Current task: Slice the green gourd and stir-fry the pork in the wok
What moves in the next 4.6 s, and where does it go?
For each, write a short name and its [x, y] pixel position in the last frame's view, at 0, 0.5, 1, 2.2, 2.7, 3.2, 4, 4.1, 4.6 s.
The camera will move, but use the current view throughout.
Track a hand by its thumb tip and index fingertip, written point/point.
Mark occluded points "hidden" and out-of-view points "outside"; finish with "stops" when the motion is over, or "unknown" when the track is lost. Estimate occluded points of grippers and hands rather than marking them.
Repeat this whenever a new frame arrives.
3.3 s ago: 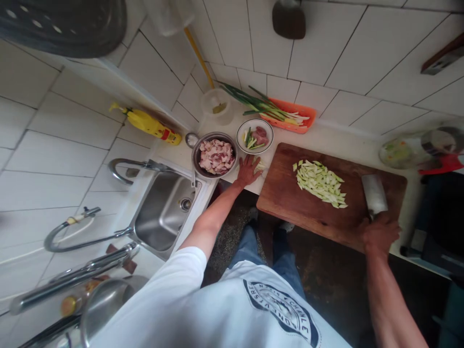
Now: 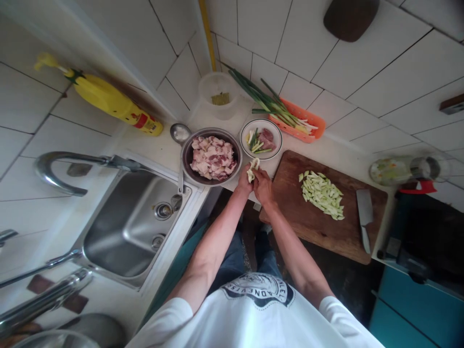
handful of pale gourd scraps: [253, 170] [250, 169] [229, 183] [241, 198] [239, 199] [236, 199] [231, 208] [231, 209] [223, 294]
right hand: [256, 178]/[249, 169] [268, 174]/[267, 170] [264, 181]/[257, 172] [246, 194]/[241, 191] [240, 199]/[239, 196] [237, 201]/[237, 196] [233, 214]/[228, 205] [233, 216]/[227, 207] [220, 324]/[208, 322]

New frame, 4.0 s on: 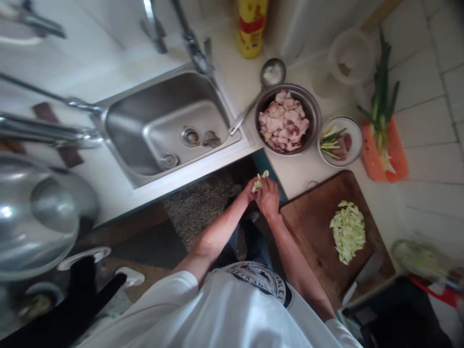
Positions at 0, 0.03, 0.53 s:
handful of pale gourd scraps: [259, 182] [259, 183] [204, 247]
left hand: [262, 175]/[264, 177] [260, 176]/[262, 179] [199, 238]/[203, 240]
right hand: [261, 188]/[260, 177] [259, 190]/[258, 179] [197, 273]/[188, 263]

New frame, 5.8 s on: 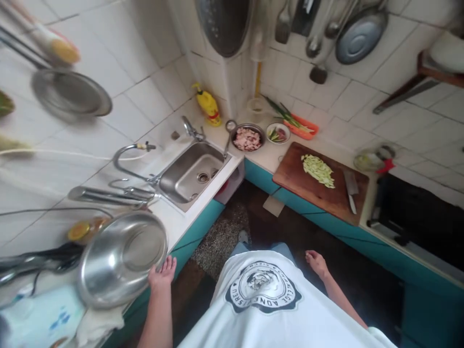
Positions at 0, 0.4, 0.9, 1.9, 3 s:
steel cleaver: [351, 186] [351, 186] [353, 184] [329, 178] [346, 178]
left hand: [158, 264]/[160, 257] [160, 267]/[167, 255] [228, 247]/[228, 243] [307, 165]/[302, 160] [291, 178]/[290, 177]
right hand: [307, 253]/[307, 254] [340, 232]/[336, 229] [350, 202]/[354, 196] [324, 188]/[328, 188] [341, 191]/[342, 188]

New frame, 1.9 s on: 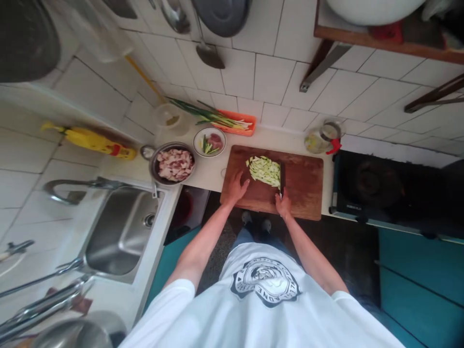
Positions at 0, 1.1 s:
steel cleaver: [281, 178] [299, 171]
left hand: [249, 179]/[244, 171] [237, 200]/[235, 198]
right hand: [277, 193]/[284, 188] [296, 189]/[298, 183]

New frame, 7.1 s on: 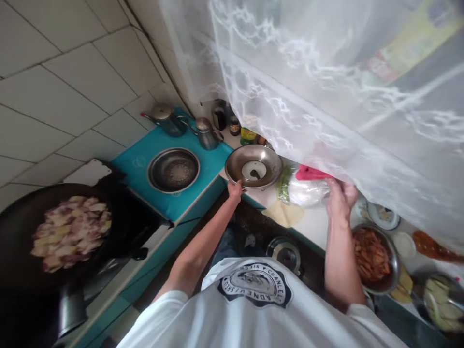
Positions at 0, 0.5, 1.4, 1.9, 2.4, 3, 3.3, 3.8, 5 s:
red cloth: [312, 174] [297, 255] outside outside outside outside [77, 304] [41, 315] outside
left hand: [243, 179]/[237, 178] [248, 183]/[250, 188] outside outside outside outside outside outside outside
right hand: [330, 179]/[333, 178] [308, 247]/[306, 234] outside/[124, 333] outside outside outside [64, 308]/[83, 280] [37, 317]/[35, 294] outside

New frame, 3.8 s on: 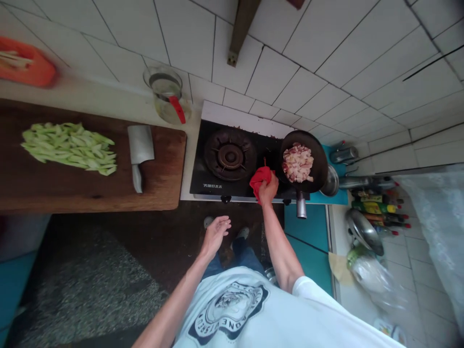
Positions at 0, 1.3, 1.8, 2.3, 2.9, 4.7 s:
red cloth: [260, 181] [296, 105] [290, 131] [275, 138] hidden hidden
left hand: [230, 219]/[228, 217] [194, 226]/[194, 222] [208, 248]/[209, 248] [210, 239]/[210, 239] [234, 219]/[234, 219] [243, 228]/[245, 228]
right hand: [266, 182]/[271, 171] [304, 93]/[300, 95] [292, 134]/[297, 136] [276, 139]/[275, 137] unknown

